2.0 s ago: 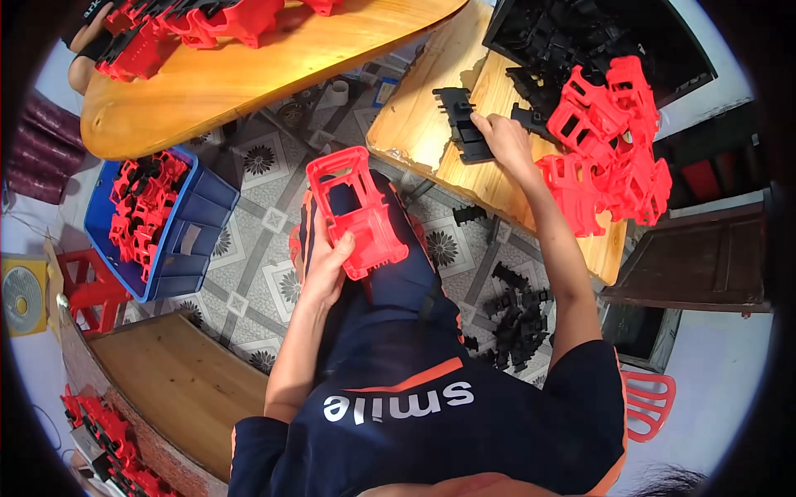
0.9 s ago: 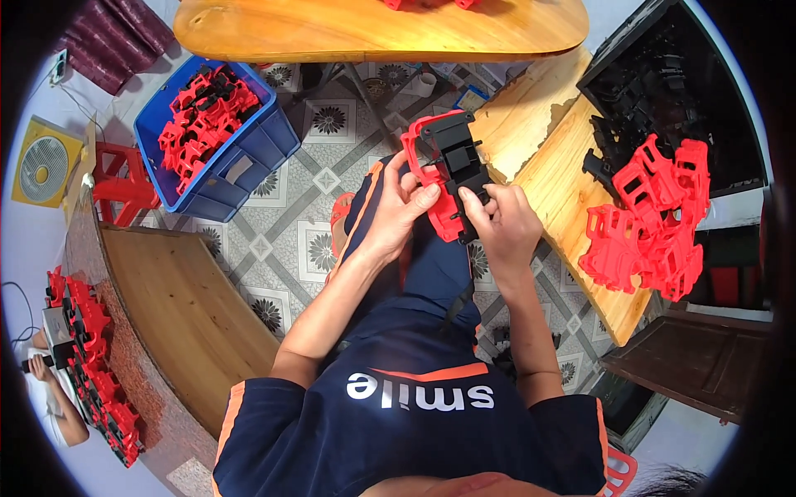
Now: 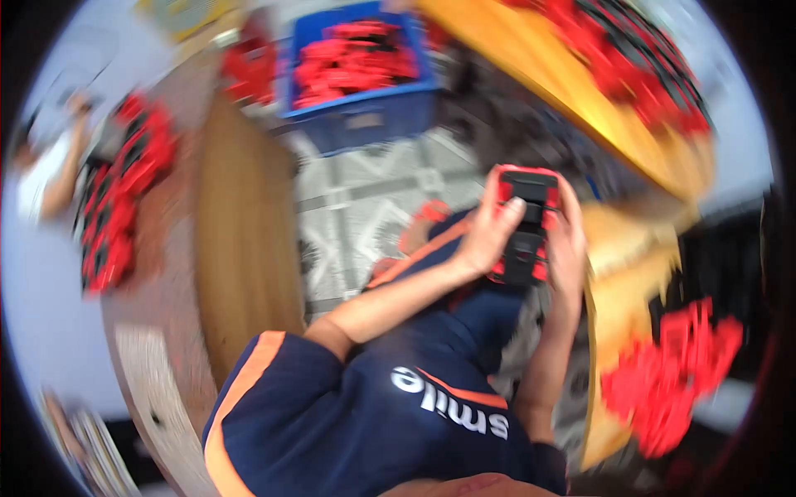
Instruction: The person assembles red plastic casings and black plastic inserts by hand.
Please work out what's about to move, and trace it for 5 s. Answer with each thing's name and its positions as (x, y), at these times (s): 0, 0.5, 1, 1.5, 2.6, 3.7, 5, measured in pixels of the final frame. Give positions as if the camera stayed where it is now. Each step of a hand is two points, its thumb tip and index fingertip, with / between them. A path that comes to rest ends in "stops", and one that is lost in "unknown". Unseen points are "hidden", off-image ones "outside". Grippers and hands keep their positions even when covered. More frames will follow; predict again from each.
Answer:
red plastic casing: (522, 224) (154, 196) hidden hidden hidden hidden hidden
black plastic insert: (525, 226) (148, 183) hidden hidden hidden hidden hidden
red plastic casing: hidden hidden hidden (629, 394) (584, 298) (606, 294) (546, 215)
black plastic insert: hidden hidden hidden (668, 331) (656, 311) (685, 312) (550, 218)
left hand: (518, 197)/(507, 166) (124, 192)/(137, 192) (113, 189)/(104, 210) (609, 382)/(634, 346) (574, 290)/(577, 263) (605, 271)/(605, 266) (558, 188)/(554, 166)
right hand: (548, 211)/(553, 184) (472, 211)/(469, 185) (489, 258)/(499, 240) (621, 417)/(625, 423) (659, 312)/(659, 310) (684, 341)/(691, 327) (565, 239)/(578, 206)

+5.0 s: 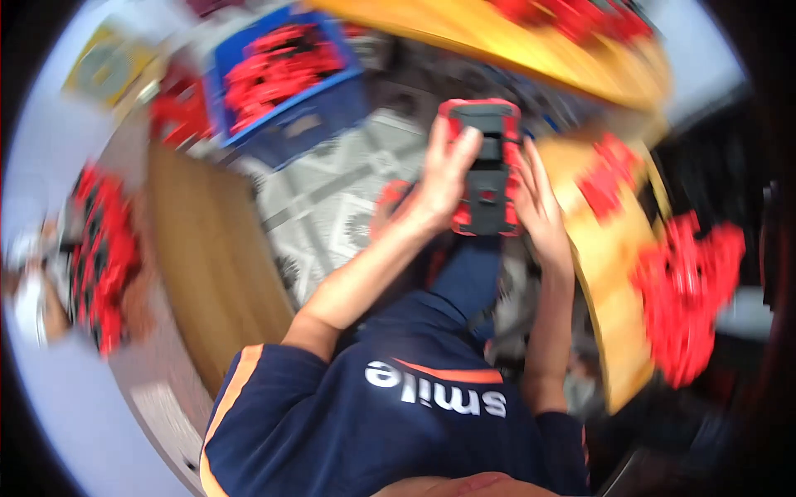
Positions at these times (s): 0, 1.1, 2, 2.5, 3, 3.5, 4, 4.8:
red plastic casing: (608, 176) (608, 176) (528, 183) (525, 187) (520, 196) (527, 225) (503, 184) (202, 179)
black plastic insert: hidden (656, 195) (643, 194) (608, 206) (561, 195) (551, 230) (511, 191) (180, 194)
left hand: (485, 136)/(479, 114) (98, 304)/(94, 337) (539, 172)/(538, 159) (515, 160)/(509, 148) (528, 191)/(506, 143) (542, 207)/(522, 154) (501, 141)/(496, 128) (258, 189)/(160, 208)
right hand: (512, 185)/(519, 148) (448, 206)/(451, 191) (649, 209)/(649, 203) (599, 231)/(606, 225) (538, 222)/(555, 211) (575, 189)/(579, 173) (521, 177)/(530, 149) (342, 213)/(326, 142)

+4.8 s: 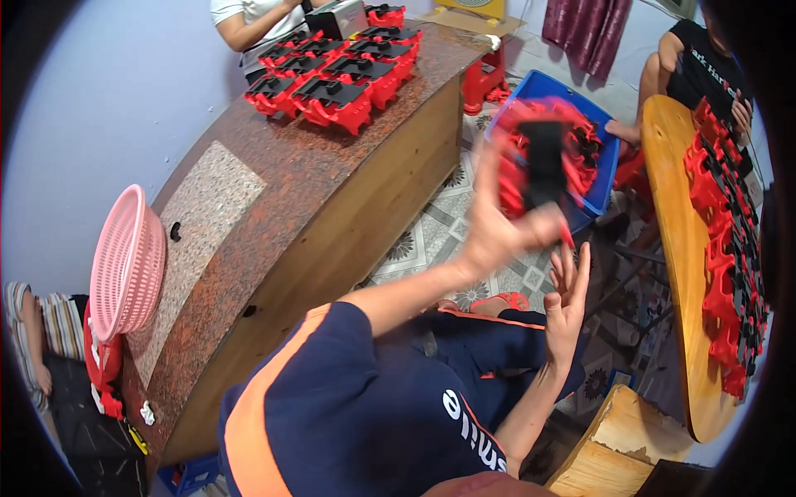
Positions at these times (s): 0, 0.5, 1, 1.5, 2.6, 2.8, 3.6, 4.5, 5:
red plastic casing: (537, 168) (263, 127) hidden hidden hidden hidden hidden hidden hidden
black plastic insert: (544, 164) (259, 114) hidden hidden hidden hidden hidden hidden hidden
red plastic casing: hidden hidden hidden outside (632, 438) (653, 450) (620, 455) (588, 403) (582, 391)
left hand: (555, 224)/(492, 132) (249, 101)/(253, 103) (279, 44)/(229, 65) (580, 449)/(606, 434) (657, 414)/(646, 432) (678, 433)/(668, 449) (638, 466)/(642, 442) (610, 374)/(603, 380) (603, 360)/(599, 376)
right hand: (555, 293)/(581, 245) (556, 317)/(563, 300) (539, 327)/(550, 315) outside unknown

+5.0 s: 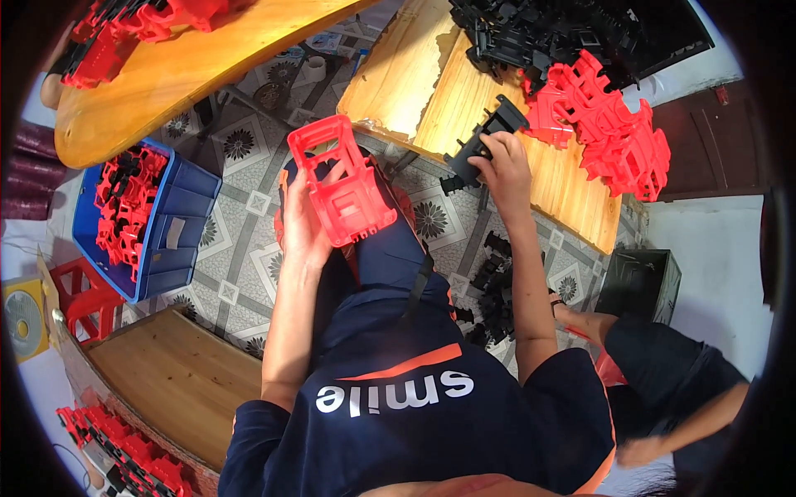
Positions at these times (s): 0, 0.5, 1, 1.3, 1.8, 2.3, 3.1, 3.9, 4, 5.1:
red plastic casing: (341, 181) (356, 187) (355, 196) (363, 188) (251, 201) (68, 103) hidden hidden hidden hidden
black plastic insert: (485, 142) (382, 182) (368, 191) (367, 189) (257, 206) (59, 97) hidden hidden hidden hidden
black plastic insert: hidden hidden hidden hidden hidden hidden hidden (542, 180) (549, 192) (572, 190)
red plastic casing: hidden hidden hidden hidden hidden hidden (551, 114) (551, 114) (551, 114) (513, 109)
left hand: (294, 171)/(322, 157) (325, 163)/(329, 139) (332, 176)/(323, 146) (350, 167)/(329, 134) (262, 213)/(174, 185) (44, 105)/(44, 111) unknown
right hand: (475, 157)/(485, 134) (399, 224)/(390, 194) (383, 231)/(370, 206) (360, 149)/(366, 115) (302, 240)/(289, 156) (413, 183)/(407, 165) (491, 115)/(496, 102) (553, 192)/(555, 181) (553, 207)/(562, 196) (528, 119)/(529, 109)

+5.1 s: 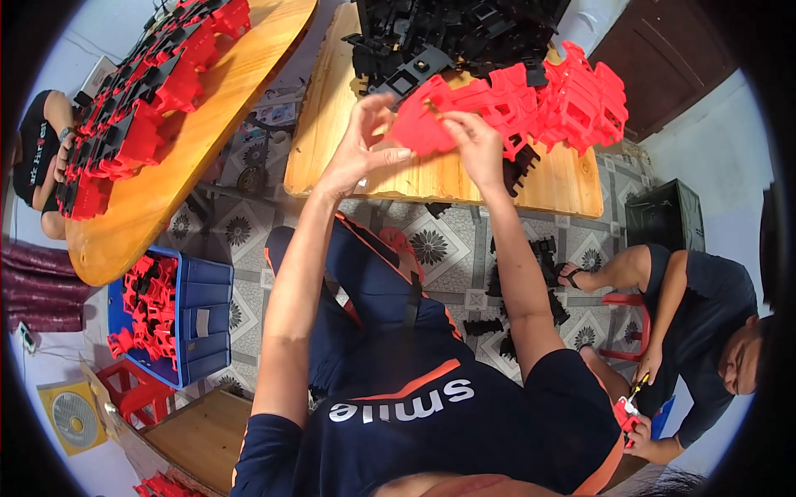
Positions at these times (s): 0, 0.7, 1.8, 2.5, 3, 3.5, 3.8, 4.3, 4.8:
black plastic insert: (520, 168) (515, 169) (377, 222) (364, 242) (241, 265) (56, 247) (79, 164) hidden hidden
red plastic casing: (429, 118) (384, 211) (350, 231) (355, 245) (230, 272) (67, 248) (86, 166) hidden hidden
left hand: (408, 157)/(387, 106) (335, 196)/(379, 177) (314, 231)/(322, 195) (327, 230)/(305, 200) (252, 305)/(174, 288) (53, 240)/(54, 243) (65, 164)/(66, 173) (79, 201)/(67, 193) (70, 198)/(67, 211)
right hand: (445, 122)/(444, 111) (495, 176)/(496, 157) (380, 247)/(389, 230) (328, 215)/(328, 186) (270, 295)/(245, 243) (343, 248)/(325, 224) (385, 241)/(379, 225) (368, 233)/(361, 219) (370, 230)/(365, 216)

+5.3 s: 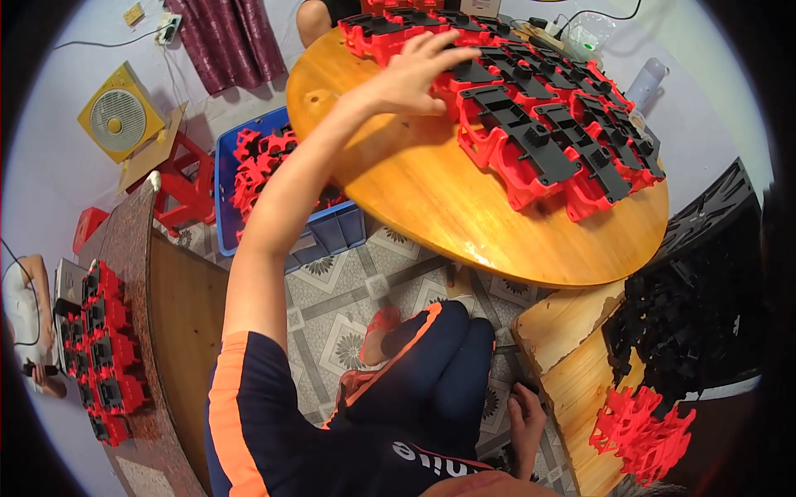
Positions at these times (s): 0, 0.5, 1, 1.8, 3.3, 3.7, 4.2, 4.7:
red casing with black insert: (455, 77) (367, 92) (329, 54) (322, 58) hidden hidden hidden hidden
red casing with black insert: (515, 144) (515, 144) (461, 114) (429, 74) hidden hidden hidden hidden
red casing with black insert: (583, 159) (583, 159) (583, 159) (562, 169) hidden hidden hidden hidden
red plastic casing: hidden hidden hidden hidden (605, 423) (599, 408) (520, 387) (505, 366)
left hand: (440, 96)/(471, 50) (359, 122)/(373, 69) (355, 80)/(324, 34) (536, 256)/(542, 164) (577, 434)/(605, 409) (545, 423)/(559, 424) (490, 388)/(493, 336) (490, 362)/(494, 331)
right hand: (512, 401)/(519, 386) (542, 365)/(555, 346) (479, 152)/(484, 113) (585, 221)/(602, 198) (587, 452)/(609, 441) (605, 440)/(635, 428) (519, 430)/(548, 407) (622, 366)/(628, 356)

